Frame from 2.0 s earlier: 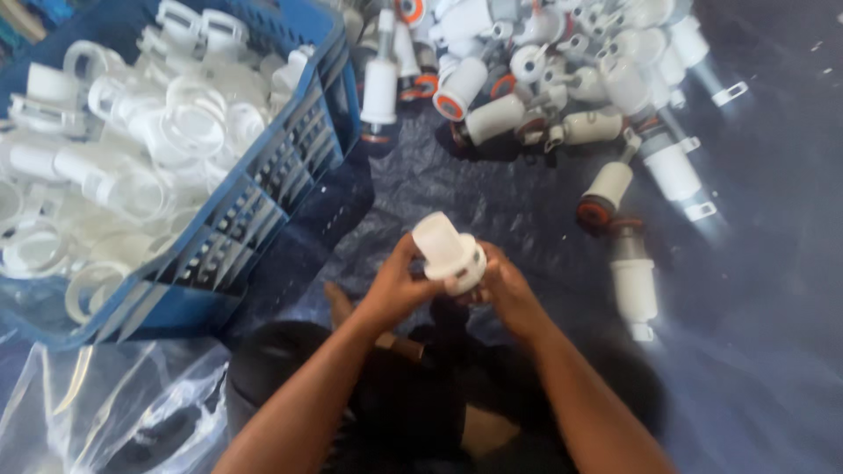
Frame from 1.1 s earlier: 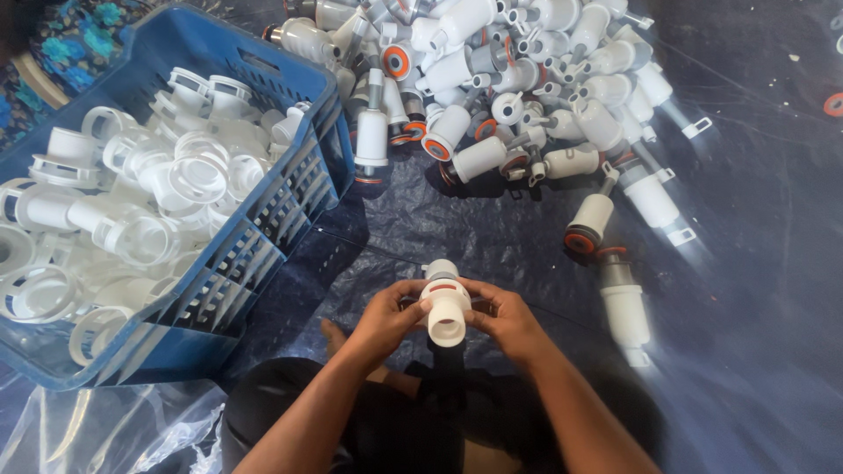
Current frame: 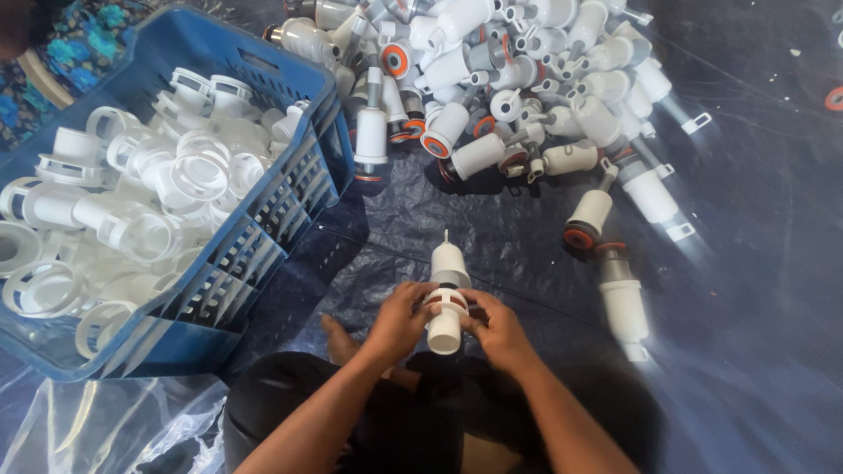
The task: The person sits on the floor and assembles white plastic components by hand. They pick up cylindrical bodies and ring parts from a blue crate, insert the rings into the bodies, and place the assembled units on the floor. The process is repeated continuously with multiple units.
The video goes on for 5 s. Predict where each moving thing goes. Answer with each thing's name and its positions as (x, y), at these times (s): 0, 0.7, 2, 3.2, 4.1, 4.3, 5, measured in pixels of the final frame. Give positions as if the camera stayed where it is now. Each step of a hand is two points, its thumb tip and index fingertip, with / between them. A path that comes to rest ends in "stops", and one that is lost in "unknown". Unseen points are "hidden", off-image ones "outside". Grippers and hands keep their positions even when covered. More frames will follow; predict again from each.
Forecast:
white plastic flush valve assembly: (447, 292) (447, 291) (439, 293) (435, 285) (425, 280) (393, 275) (421, 277)
left hand: (439, 306)/(436, 286) (446, 311)/(439, 298) (453, 317)/(440, 298) (431, 297)/(426, 285) (389, 265)/(375, 264) (360, 255)/(384, 246) (447, 305)/(444, 278)
right hand: (457, 318)/(459, 292) (462, 307)/(455, 294) (441, 315)/(446, 300) (455, 311)/(452, 294) (446, 339)/(452, 294) (436, 358)/(438, 294) (431, 337)/(444, 301)

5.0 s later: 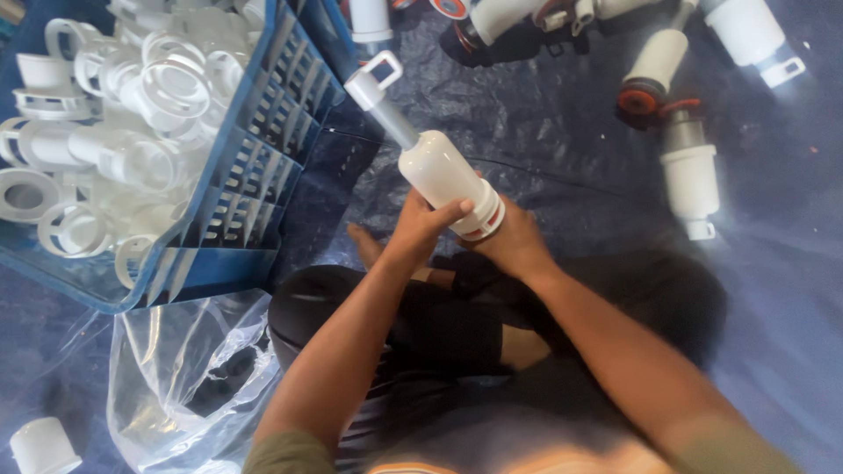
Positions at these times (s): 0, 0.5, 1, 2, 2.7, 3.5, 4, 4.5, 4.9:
white plastic flush valve assembly: (439, 174) (429, 176) (439, 174) (434, 177) (435, 181) (436, 172) (413, 174) (420, 174) (423, 178)
left hand: (467, 204)/(466, 173) (463, 204)/(460, 175) (468, 215)/(480, 185) (460, 215)/(476, 188) (457, 226)/(481, 190) (453, 213)/(454, 165) (450, 191)/(434, 159) (451, 195)/(447, 168) (460, 197)/(432, 159)
right hand: (457, 239)/(471, 198) (455, 230)/(478, 205) (455, 253)/(458, 242) (449, 260)/(453, 250) (453, 265)/(450, 251) (448, 247)/(455, 221) (437, 223)/(467, 208) (445, 226)/(473, 214) (444, 235)/(465, 214)

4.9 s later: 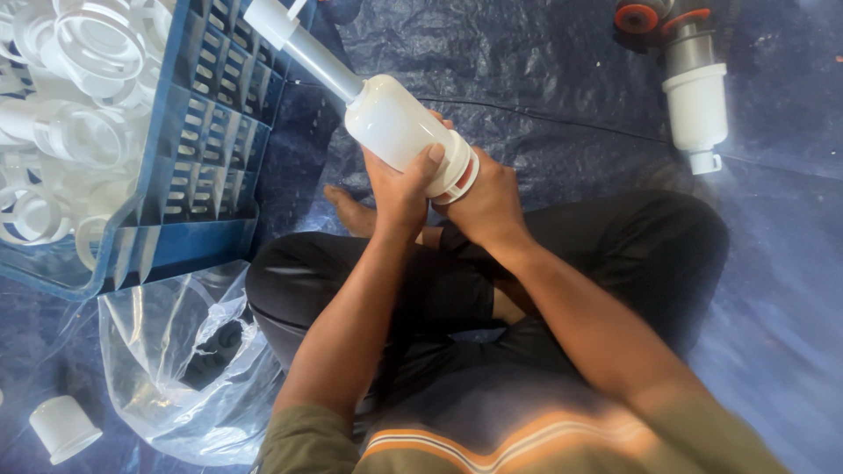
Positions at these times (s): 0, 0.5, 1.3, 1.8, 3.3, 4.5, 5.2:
white plastic flush valve assembly: (398, 126) (405, 122) (394, 123) (414, 129) (421, 157) (407, 156) (398, 132)
left hand: (438, 145)/(406, 103) (447, 136)/(381, 95) (435, 139)/(394, 97) (430, 174)/(451, 124) (409, 171)/(436, 101) (395, 163)/(434, 113) (381, 127)/(383, 91)
right hand: (428, 189)/(449, 163) (424, 181)/(448, 150) (430, 182)/(449, 158) (452, 226)/(436, 207) (445, 254)/(422, 237) (403, 249)/(399, 224) (429, 177)/(454, 152)

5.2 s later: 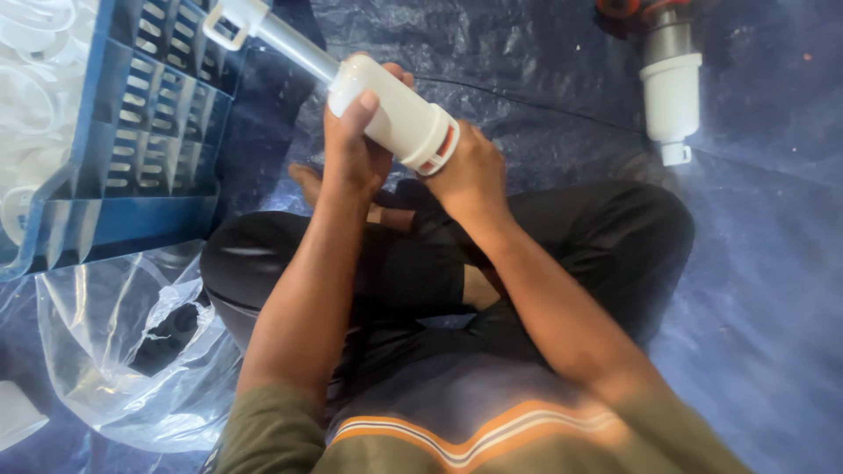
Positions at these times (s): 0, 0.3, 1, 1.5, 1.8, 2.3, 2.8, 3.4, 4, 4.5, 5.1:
white plastic flush valve assembly: (385, 109) (386, 100) (418, 82) (460, 99) (449, 104) (446, 94) (448, 118) (443, 138) (410, 197) (419, 140) (422, 138)
black rubber ring: hidden hidden hidden hidden hidden hidden (184, 115) (347, 97) (295, 88) (370, 123) (394, 128)
left hand: (368, 103)/(370, 63) (388, 93)/(360, 45) (366, 110)/(336, 94) (183, 312)/(188, 312) (193, 316)/(195, 321) (187, 322)/(159, 320) (203, 117)/(203, 116) (356, 123)/(337, 100) (269, 81)/(295, 82) (374, 133)/(380, 94) (391, 125)/(385, 80)
right hand: (415, 161)/(443, 135) (396, 159)/(413, 123) (428, 147)/(429, 142) (444, 124)/(474, 77) (439, 117)/(481, 64) (430, 118)/(459, 57) (434, 132)/(464, 76) (424, 161)/(450, 102) (394, 231)/(392, 174) (398, 174)/(424, 104) (409, 195)/(415, 120)

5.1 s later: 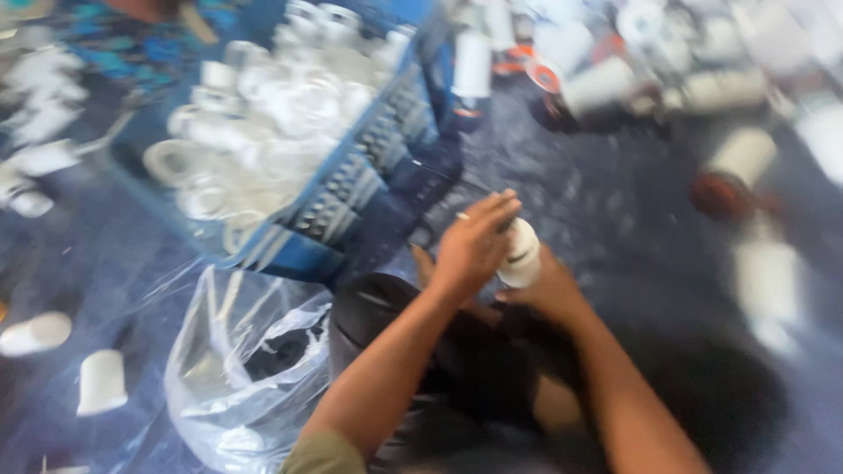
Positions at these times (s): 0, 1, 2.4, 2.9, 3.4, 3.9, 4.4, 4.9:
white plastic flush valve assembly: (519, 253) (504, 246) (558, 271) (568, 272) (569, 269) (577, 270) (571, 270) (564, 272)
black rubber ring: (511, 237) (493, 218) (563, 268) (574, 273) (578, 271) (584, 272) (577, 273) (566, 273)
left hand: (509, 235)/(514, 203) (487, 224)/(503, 189) (542, 263)/(541, 247) (547, 265)/(550, 250) (556, 289)/(557, 246) (557, 280)/(570, 244) (548, 284)/(562, 239) (538, 269)/(554, 243)
right hand: (497, 295)/(515, 238) (496, 286)/(506, 237) (591, 264)/(585, 246) (592, 277)/(591, 246) (565, 287)/(579, 254) (575, 280)/(582, 237) (572, 287)/(589, 237) (588, 279)/(574, 242)

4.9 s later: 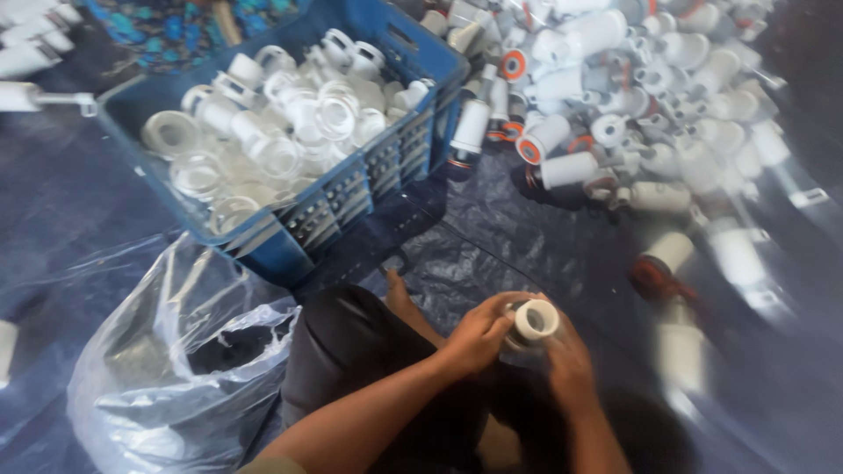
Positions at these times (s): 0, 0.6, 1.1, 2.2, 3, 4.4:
white plastic flush valve assembly: (531, 324) (526, 340) (523, 337) (517, 346) (524, 322) hidden
black rubber ring: (532, 325) (527, 343) (524, 340) (516, 349) (523, 340) hidden
left hand: (512, 315)/(527, 296) (505, 321)/(524, 312) (506, 325)/(512, 306) (502, 318)/(507, 310) (506, 322)/(502, 307) outside
right hand: (549, 334)/(540, 300) (548, 335)/(535, 317) (548, 335)/(533, 318) (536, 338)/(521, 325) (544, 345)/(537, 331) (506, 356)/(505, 340)

